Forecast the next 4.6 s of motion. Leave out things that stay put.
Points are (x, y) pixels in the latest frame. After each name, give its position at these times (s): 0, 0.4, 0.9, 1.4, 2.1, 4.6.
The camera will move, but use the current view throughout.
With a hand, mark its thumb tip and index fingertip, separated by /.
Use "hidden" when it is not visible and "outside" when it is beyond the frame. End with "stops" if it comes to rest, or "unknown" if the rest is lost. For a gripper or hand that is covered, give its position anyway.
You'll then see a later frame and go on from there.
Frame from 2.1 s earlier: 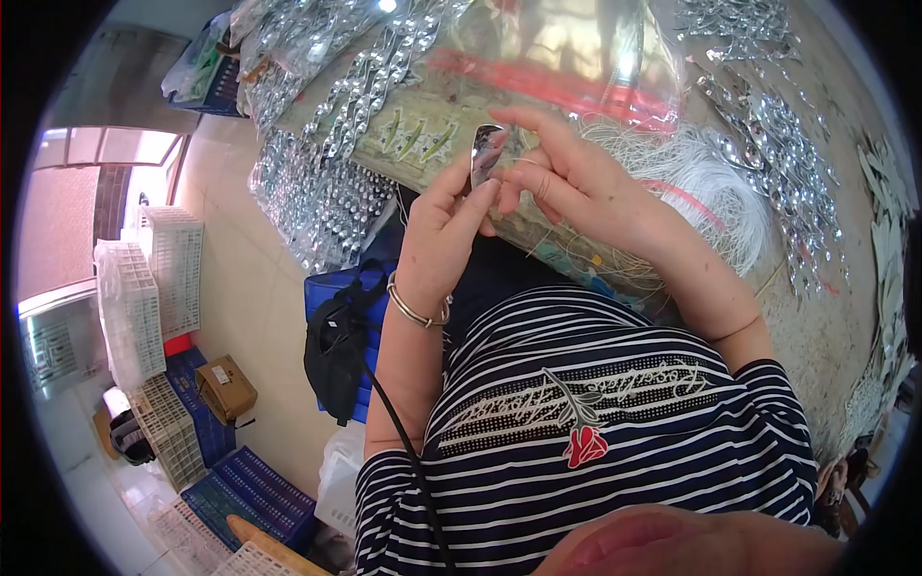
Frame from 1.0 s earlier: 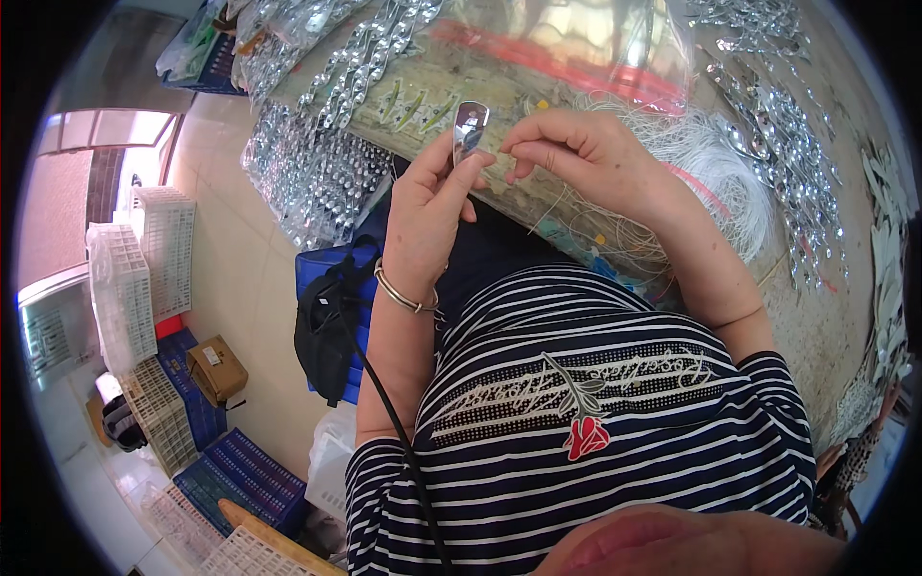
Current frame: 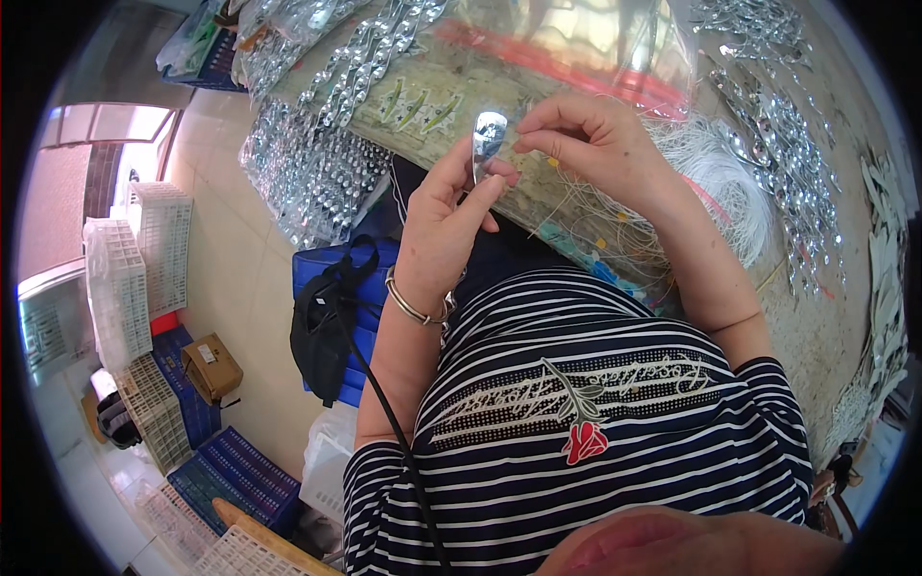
shiny silver spiral strip: (486, 148) (481, 149) (483, 162) (481, 166) (468, 155) hidden
thin white string: (506, 144) (511, 129) (510, 126) (515, 122) (503, 147) (498, 149)
left hand: (499, 181)/(488, 132) (496, 182)/(487, 135) (494, 188)/(487, 147) (496, 191)/(491, 155) (483, 183)/(472, 143) unknown
right hand: (533, 139)/(526, 130) (536, 140)/(536, 138) (539, 134)/(539, 129) (540, 130)/(541, 124) (530, 159)/(529, 155) (524, 164)/(525, 160)

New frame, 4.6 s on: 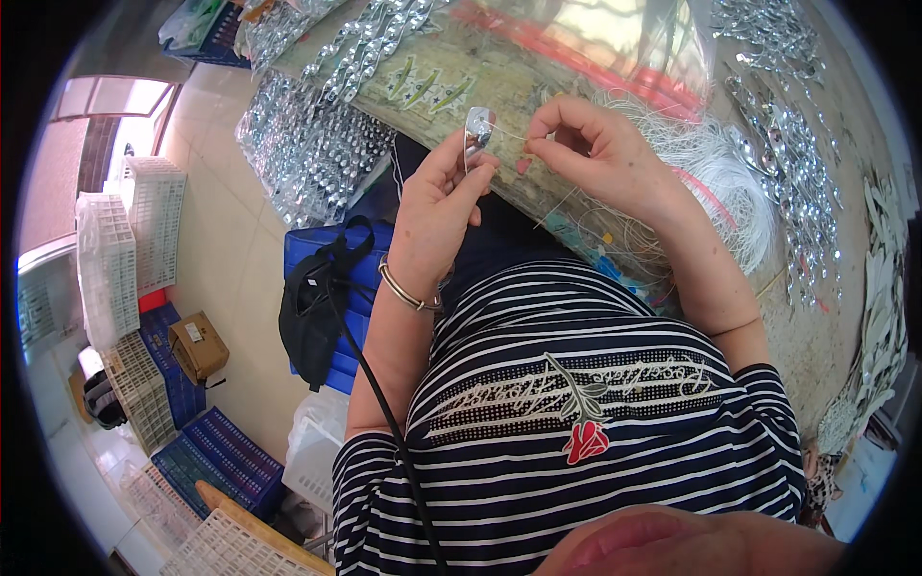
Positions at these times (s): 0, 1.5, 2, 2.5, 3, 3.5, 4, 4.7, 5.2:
shiny silver spiral strip: hidden (502, 154) (514, 168) (534, 167) (485, 164) (442, 160) (410, 176) stops
thin white string: (511, 134) (523, 122) (535, 133) (534, 134) (515, 141) (499, 134) (541, 132) (571, 115) (573, 123)
right hand: (538, 151)/(538, 147) (538, 133)/(534, 129) (547, 120)/(536, 124) (548, 127)/(537, 133) (547, 123)/(528, 123) (558, 121)/(546, 119) (565, 129)/(560, 125) (616, 80)/(604, 73) (622, 71)/(600, 74)

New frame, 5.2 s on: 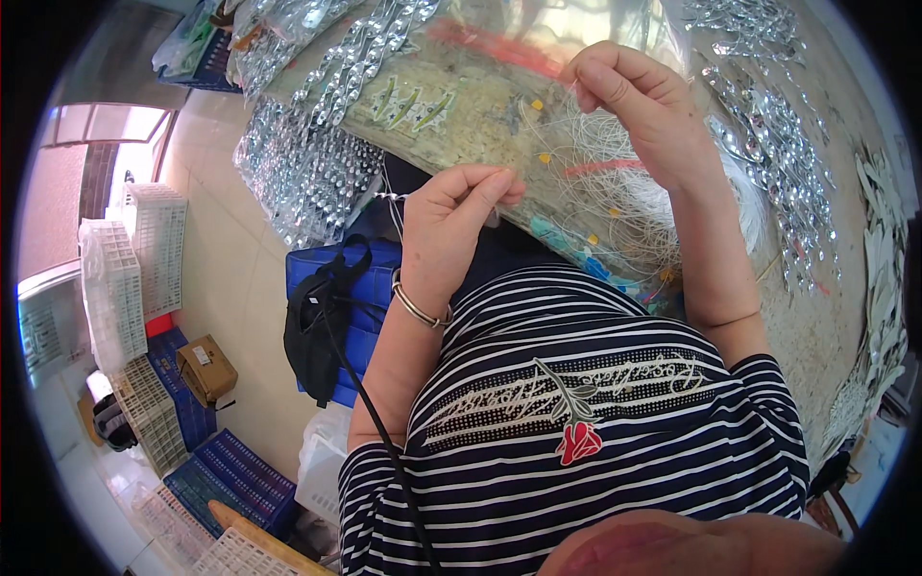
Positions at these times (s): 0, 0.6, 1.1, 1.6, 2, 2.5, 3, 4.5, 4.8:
shiny silver spiral strip: (398, 197) (395, 209) (396, 211) (385, 211) (385, 211) (382, 212) (380, 212) (433, 192) (443, 193)
thin white string: (545, 130) (516, 151) (524, 145) (512, 135) (510, 142) (507, 139) (506, 140) (517, 133) (531, 127)
left hand: (502, 179)/(510, 176) (515, 169)/(522, 162) (516, 159)/(525, 151) (494, 158)/(499, 147) (493, 163)/(498, 152) (489, 164)/(494, 153) (485, 166)/(493, 155) (478, 166)/(478, 155) (487, 163)/(487, 152)
right hand: (586, 73)/(566, 79) (536, 151)/(527, 147) (538, 140)/(531, 142) (548, 108)/(531, 120) (530, 140)/(518, 136) (537, 126)/(520, 127) (536, 124)/(513, 125) (562, 107)/(560, 107) (563, 114)/(553, 134)

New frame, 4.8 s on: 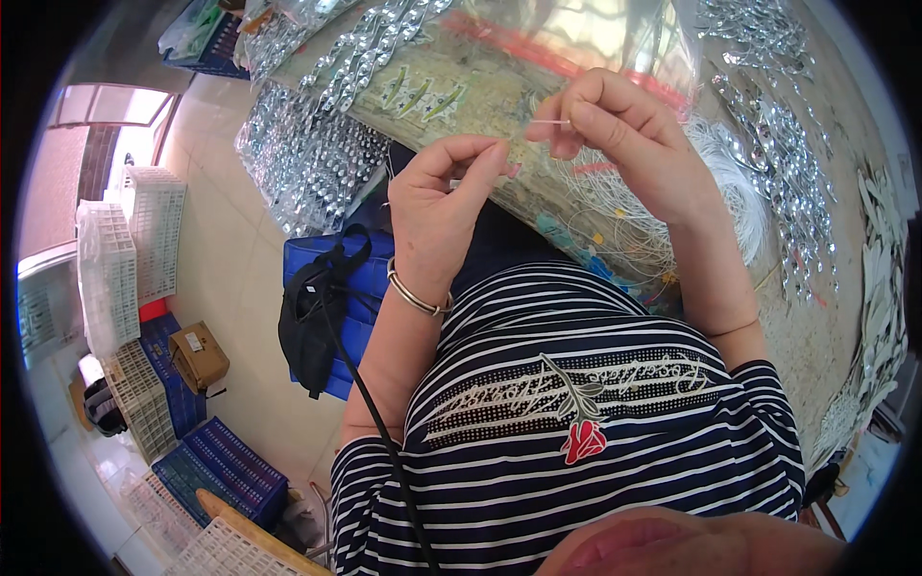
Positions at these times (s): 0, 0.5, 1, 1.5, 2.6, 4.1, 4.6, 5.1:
shiny silver spiral strip: (452, 184) (389, 211) (391, 210) (394, 208) (396, 208) (389, 224) (381, 232) (387, 239)
thin white string: (545, 122) (499, 137) (518, 152) (522, 147) (513, 144) (530, 148) (537, 163) (506, 170)
left hand: (498, 157)/(498, 145) (494, 152)/(503, 142) (499, 158)/(503, 156) (513, 165)/(517, 160) (506, 161)/(509, 155) (521, 170)/(524, 163) (513, 183)/(513, 182) (499, 180)/(498, 185)
right hand: (579, 111)/(567, 130) (532, 169)/(524, 162) (537, 146)/(534, 143) (541, 132)/(529, 131) (534, 156)/(536, 146) (542, 138)/(541, 146) (560, 109)/(562, 123) (518, 179)/(520, 176)

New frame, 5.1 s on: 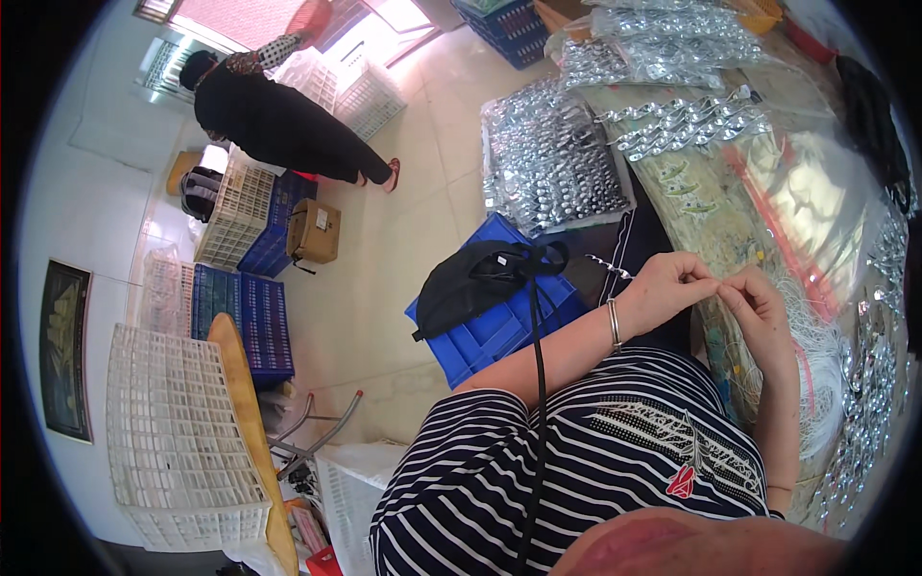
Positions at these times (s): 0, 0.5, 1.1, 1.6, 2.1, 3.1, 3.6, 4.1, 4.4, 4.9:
shiny silver spiral strip: (617, 269) (617, 267) (668, 293) (665, 170) (683, 124) hidden hidden hidden hidden hidden
thin white string: (720, 282) (721, 289) (775, 274) hidden hidden hidden hidden hidden hidden hidden
shiny silver spiral strip: hidden hidden hidden hidden hidden hidden (800, 325) (708, 282) (690, 289) (682, 320)
left hand: (714, 286)/(708, 289) (693, 303)/(696, 297) (655, 303)/(661, 294) (655, 185)/(652, 180) (662, 131)/(669, 106) (682, 288)/(696, 278) (678, 266)/(692, 228) (692, 297)/(711, 283) (681, 319)/(694, 283) (677, 349)/(687, 308)
right hand: (725, 293)/(725, 292) (750, 280)/(748, 290) (839, 261)/(828, 264) (815, 280)/(808, 275) (809, 340)/(806, 335) unknown

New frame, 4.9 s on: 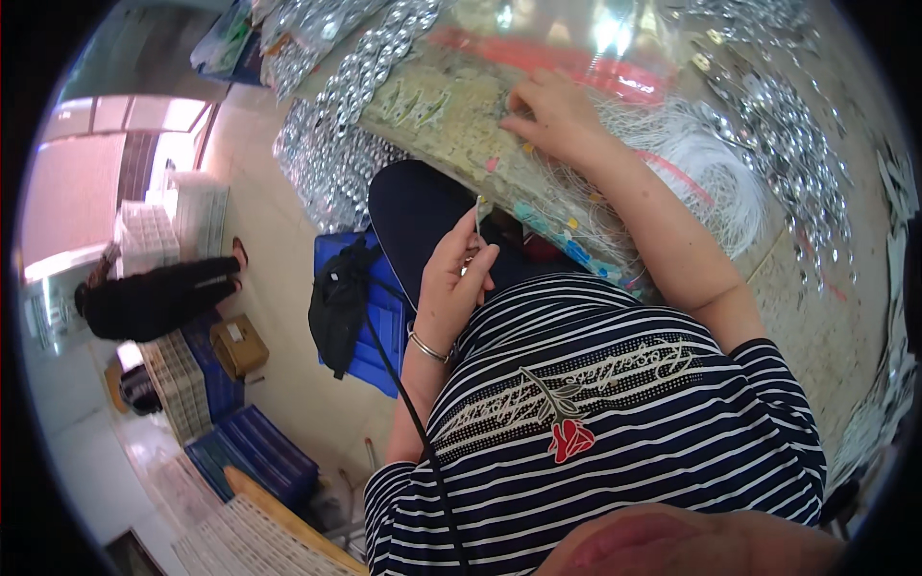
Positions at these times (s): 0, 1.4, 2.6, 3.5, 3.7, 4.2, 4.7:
shiny silver spiral strip: (478, 223) (449, 249) (455, 229) (489, 137) (493, 126) (489, 129) (498, 137)
thin white string: hidden hidden hidden (523, 99) (508, 109) (514, 109) (510, 122)
left hand: (492, 252)/(478, 208) (458, 280)/(449, 243) (457, 257)/(455, 223) (492, 168)/(476, 116) (495, 156)/(484, 105) (493, 164)/(479, 112) (500, 176)/(486, 127)
right hand: (512, 120)/(522, 106) (519, 85)/(523, 84) (528, 99)/(526, 89) (547, 98)/(532, 73) (535, 120)/(522, 94) (540, 121)/(529, 93) (531, 128)/(519, 104)

